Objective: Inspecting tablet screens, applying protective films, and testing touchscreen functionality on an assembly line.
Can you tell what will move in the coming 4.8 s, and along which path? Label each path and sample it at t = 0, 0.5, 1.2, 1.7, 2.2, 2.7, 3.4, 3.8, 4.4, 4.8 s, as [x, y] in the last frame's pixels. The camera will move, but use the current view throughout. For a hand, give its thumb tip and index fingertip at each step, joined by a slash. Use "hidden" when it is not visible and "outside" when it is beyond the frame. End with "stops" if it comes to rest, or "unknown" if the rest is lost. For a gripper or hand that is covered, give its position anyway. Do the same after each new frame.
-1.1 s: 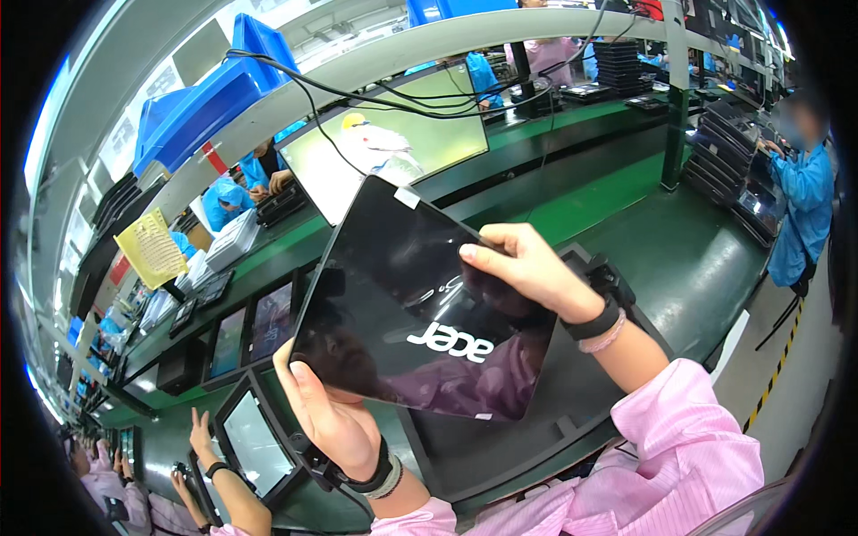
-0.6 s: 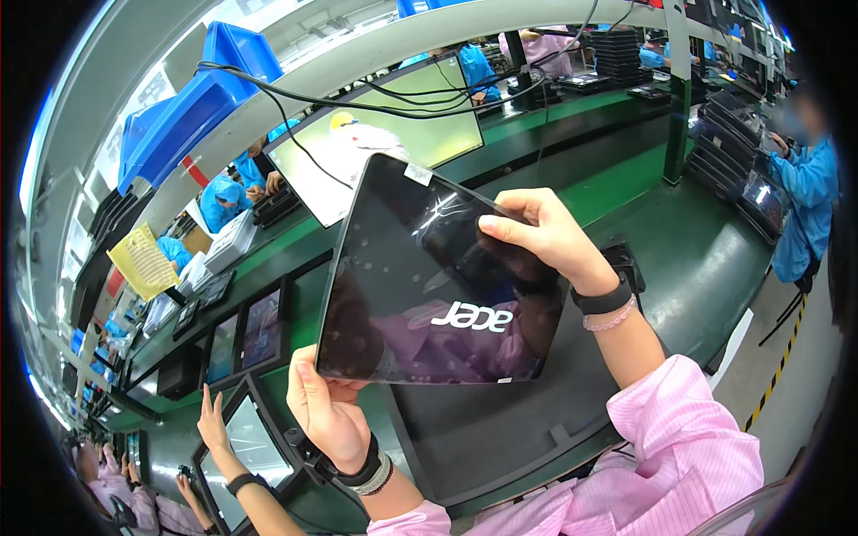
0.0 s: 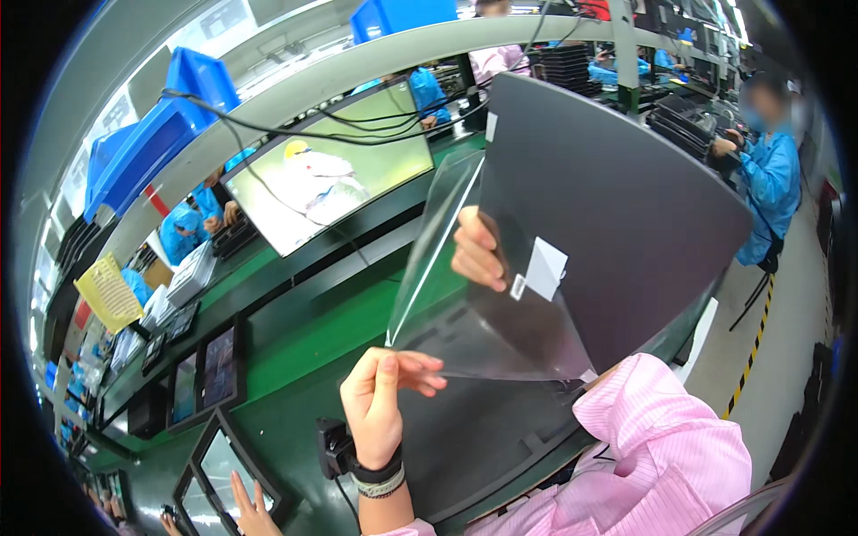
black Acer tablet: [603, 228] [456, 302] [349, 282] [367, 329] [410, 350] [415, 361] [423, 349] [413, 336] [428, 306] [422, 352]
clear protective film: [476, 288] [407, 336] [383, 304] [367, 282] [398, 328] [418, 325] hidden hidden hidden hidden
left hand: [380, 353]/[409, 369] [330, 377]/[360, 391] [329, 368]/[285, 330] [332, 380]/[305, 372] [357, 405]/[323, 385] [352, 417]/[318, 392] [377, 393]/[355, 386] [355, 398]/[316, 383] [381, 347]/[375, 324] [359, 353]/[371, 341]
right hand: [520, 217]/[488, 246] [488, 227]/[472, 240] [418, 240]/[414, 244] [472, 284]/[421, 266] [505, 262]/[467, 259] [493, 272]/[489, 268] [508, 255]/[454, 236] [510, 292]/[472, 264] [457, 201]/[438, 188] [489, 281]/[465, 299]

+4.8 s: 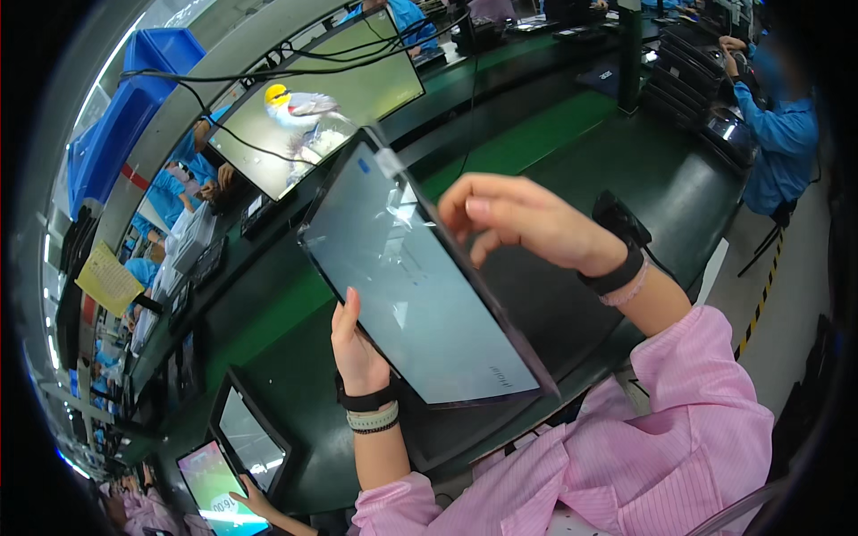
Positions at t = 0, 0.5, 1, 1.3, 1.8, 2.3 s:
black Acer tablet: [416, 284] [379, 295] [341, 314] [317, 358] [329, 361] [370, 303]
clear protective film: hidden hidden [377, 336] [350, 316] [358, 318] [391, 317]
left hand: [349, 290]/[362, 275] [342, 296]/[357, 286] [353, 303]/[359, 308] [351, 320]/[355, 321] [363, 309]/[359, 319] [340, 301]/[360, 284]
right hand: [470, 203]/[448, 225] [463, 353]/[474, 325] [423, 289]/[418, 311] [404, 245]/[404, 268] [425, 252]/[426, 277] [403, 291]/[422, 305]

